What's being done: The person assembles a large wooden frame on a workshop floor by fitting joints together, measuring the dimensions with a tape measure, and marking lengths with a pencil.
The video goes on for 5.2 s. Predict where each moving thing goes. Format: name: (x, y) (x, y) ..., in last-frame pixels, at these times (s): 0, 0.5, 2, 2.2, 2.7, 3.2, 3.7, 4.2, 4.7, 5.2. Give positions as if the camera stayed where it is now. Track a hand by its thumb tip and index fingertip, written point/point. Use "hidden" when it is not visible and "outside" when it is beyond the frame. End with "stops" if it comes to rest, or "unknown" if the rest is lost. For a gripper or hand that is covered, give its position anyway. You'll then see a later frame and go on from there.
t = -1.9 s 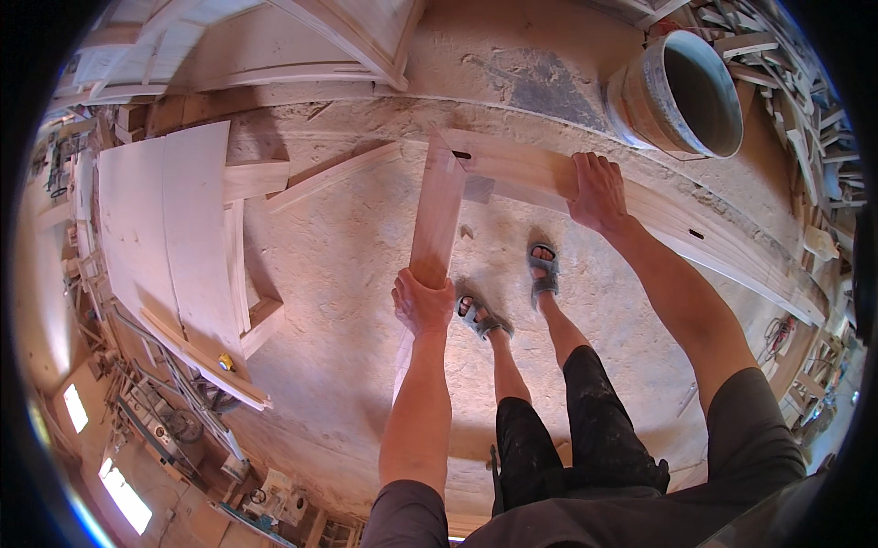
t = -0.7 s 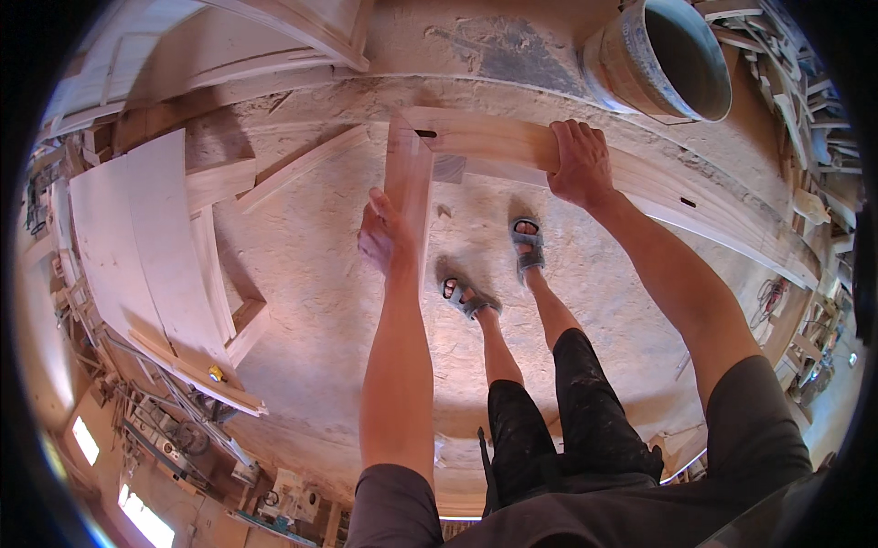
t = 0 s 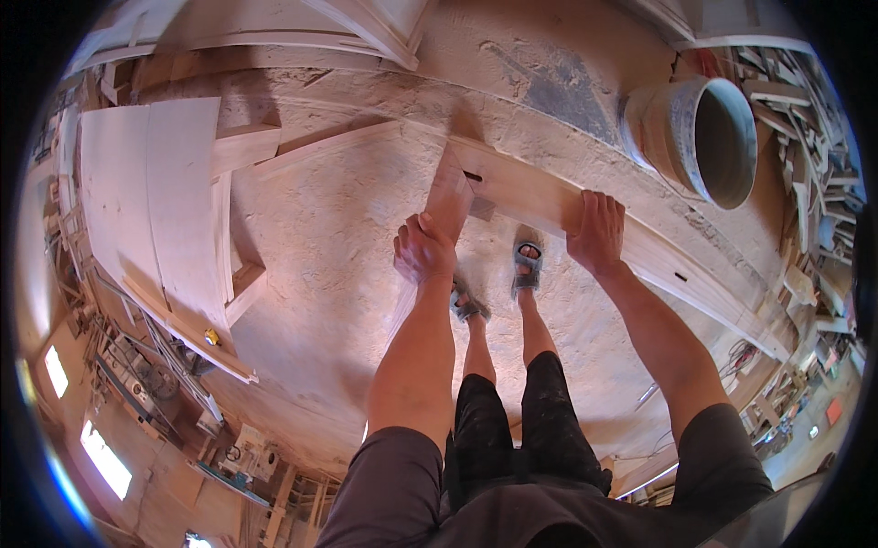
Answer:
long mitered wooden rail with mortise slots: (409, 288) (410, 313) (368, 380) stops
left hand: (424, 214)/(421, 222) (427, 219)/(424, 225) outside/(521, 533) outside outside (722, 382)/(722, 371) (685, 453)/(688, 443) (666, 461)/(667, 452) outside outside
right hand: (578, 224)/(583, 193) (579, 223)/(583, 192) (666, 319)/(667, 300) (687, 316)/(685, 298) (616, 325)/(596, 308) (548, 452)/(535, 442) (539, 471)/(529, 460) (561, 487)/(553, 479) (631, 411)/(624, 401) (602, 454)/(597, 440)

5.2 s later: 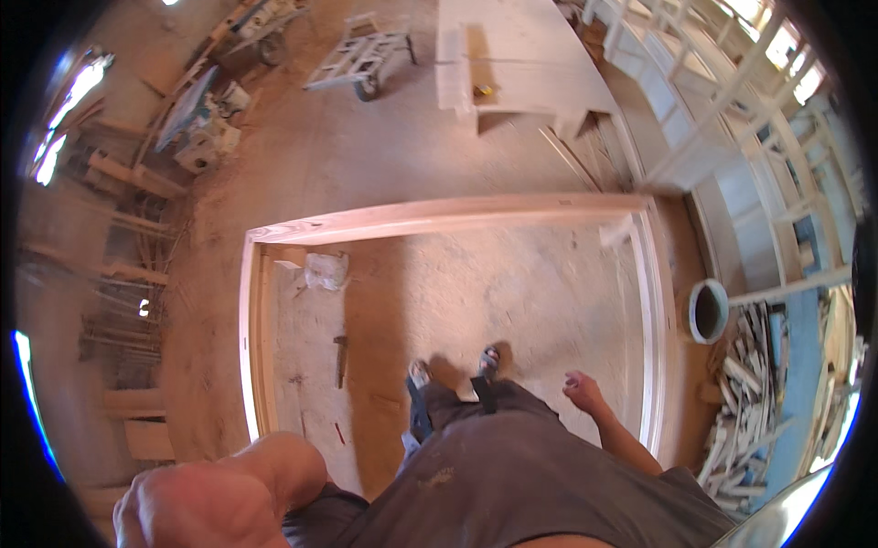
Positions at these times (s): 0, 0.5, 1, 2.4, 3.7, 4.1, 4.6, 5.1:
long mitered wooden rail with mortise slots: (446, 210) (446, 210) (446, 210) (446, 210) (485, 178) (453, 169) (448, 194) (449, 208)
left hand: outside (361, 239)/(361, 228) (339, 277)/(339, 284) (527, 174)/(523, 192) (579, 132)/(581, 147) (583, 139)/(588, 153) (579, 169)/(579, 188) (570, 184)/(570, 199)
right hand: (564, 389)/(567, 375) (577, 374)/(579, 361) (622, 302)/(623, 294) (502, 98)/(491, 87) (469, 180)/(477, 188) (466, 165)/(472, 171) (457, 188)/(462, 194) (450, 205)/(455, 211)

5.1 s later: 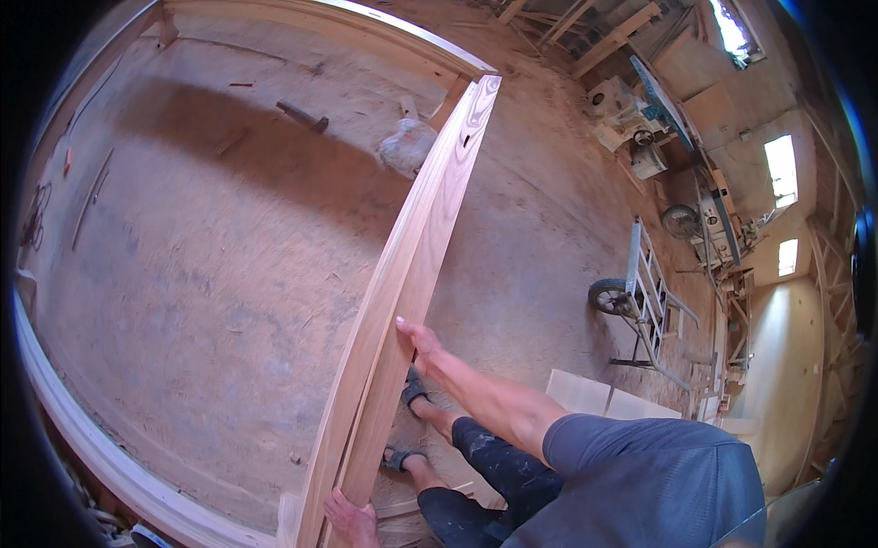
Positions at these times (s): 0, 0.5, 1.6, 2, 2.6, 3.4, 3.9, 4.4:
long mitered wooden rail with mortise slots: (405, 322) (396, 318) (369, 337) (393, 369) (367, 361) (369, 361) (369, 353) (339, 429)
left hand: (363, 503)/(338, 493) (358, 494)/(331, 483) (345, 479)/(320, 467) (355, 477)/(335, 463) (347, 450)/(327, 440) (342, 440)/(328, 435) (343, 440)/(328, 432) outside
right hand: (396, 319)/(388, 323) (388, 315)/(392, 325) (370, 297)/(375, 301) (428, 298)/(441, 298) (379, 353)/(344, 355) (375, 351)/(350, 354) (375, 346)/(350, 347) (352, 450)/(315, 451)

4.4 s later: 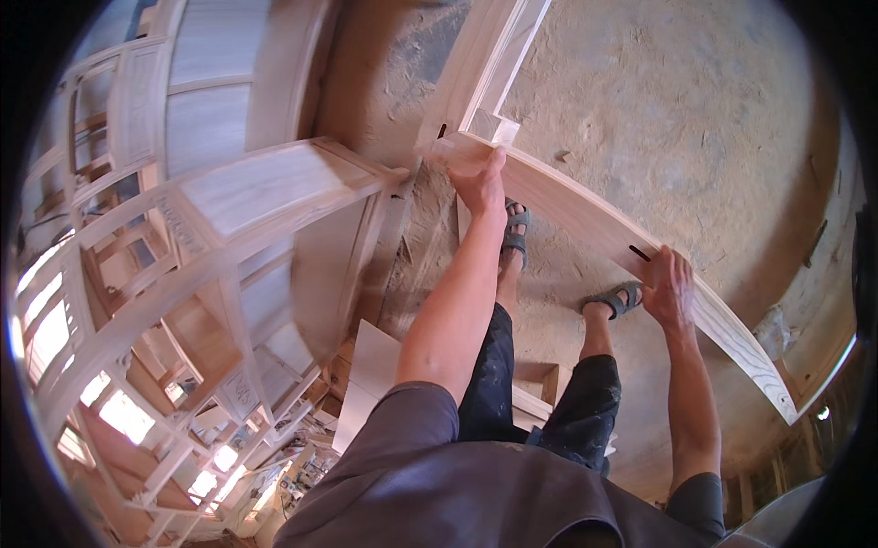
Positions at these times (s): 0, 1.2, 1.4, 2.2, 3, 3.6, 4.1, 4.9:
long mitered wooden rail with mortise slots: (624, 241) (622, 249) (618, 249) (622, 247) (608, 229) (621, 236) (626, 254) (628, 255)
left hand: (499, 152)/(452, 164) (504, 156)/(469, 175) (503, 155)/(468, 174) (464, 154)/(424, 135) (459, 151)/(441, 137) (466, 154)/(434, 129) (465, 149)/(449, 129) (464, 148)/(441, 128)
right hand: (650, 285)/(663, 247) (635, 262)/(649, 242) (634, 265)/(648, 242) (638, 261)/(651, 242) (606, 252)/(618, 209) (594, 235)/(603, 201) (590, 234)/(598, 202) (587, 232)/(597, 193)

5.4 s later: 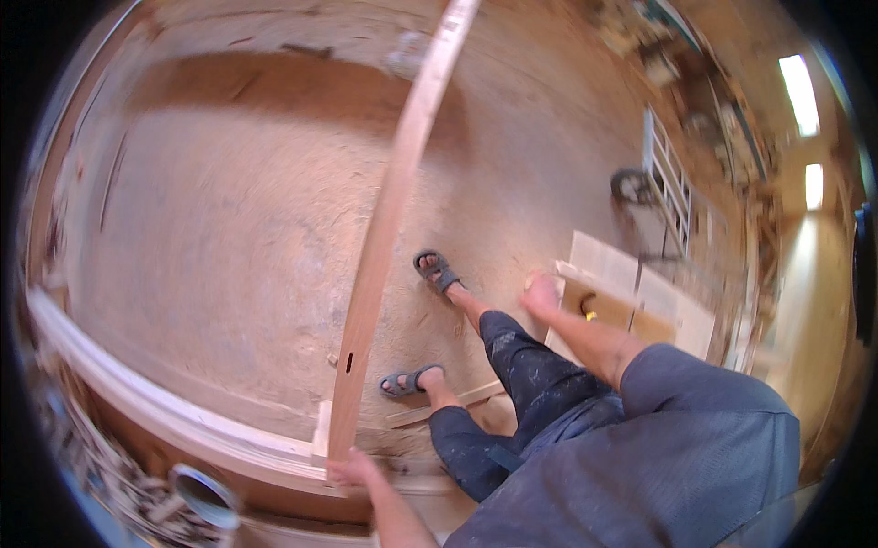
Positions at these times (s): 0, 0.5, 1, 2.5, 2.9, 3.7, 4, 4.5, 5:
long mitered wooden rail with mortise slots: (388, 219) (386, 162) (386, 162) (438, 104) (435, 122) (416, 124) (397, 135) (387, 127) (384, 148)
yellow and black tape measure: (590, 314) (582, 342) (576, 363) outside outside outside outside outside outside
left hand: (352, 451)/(322, 464) (385, 290)/(364, 275) (441, 241)/(420, 221) (470, 40)/(437, 25) (466, 41)/(438, 25) (457, 43)/(434, 32) (454, 42)/(431, 33) outside outside
right hand: (526, 293)/(534, 275) (567, 324)/(578, 325) (571, 358)/(574, 357) outside outside outside outside/(470, 1) stops

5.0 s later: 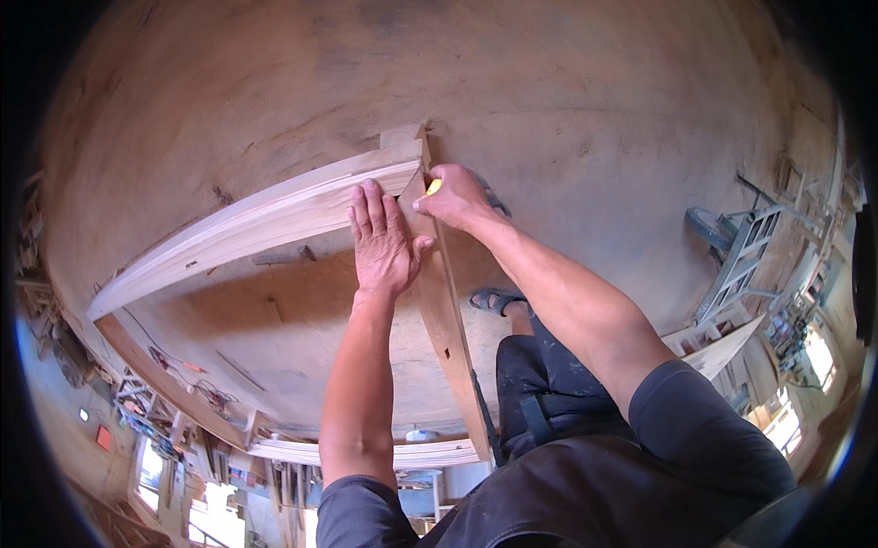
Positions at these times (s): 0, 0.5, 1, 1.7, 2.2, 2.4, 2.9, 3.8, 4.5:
long mitered wooden rail with mortise slots: (440, 322) (475, 304) stops
yellow and black tape measure: (434, 188) (502, 244) (533, 358) (513, 407) (484, 476) (476, 389) (472, 393) (468, 203) (419, 122)
left hand: (435, 236)/(386, 189) (505, 268)/(487, 246) (525, 363)/(517, 349) (501, 429)/(489, 410) (497, 455)/(505, 442) (503, 439)/(512, 429) (586, 376)/(591, 366) (647, 378)/(637, 370) (692, 338)/(675, 331)
right hand: (418, 205)/(432, 188) (504, 239)/(491, 228) (522, 379)/(528, 355) (526, 393)/(526, 379) (485, 315)/(479, 301) (476, 392)/(474, 384) (472, 397)/(470, 388) (464, 220)/(460, 203) (416, 132)/(413, 119)

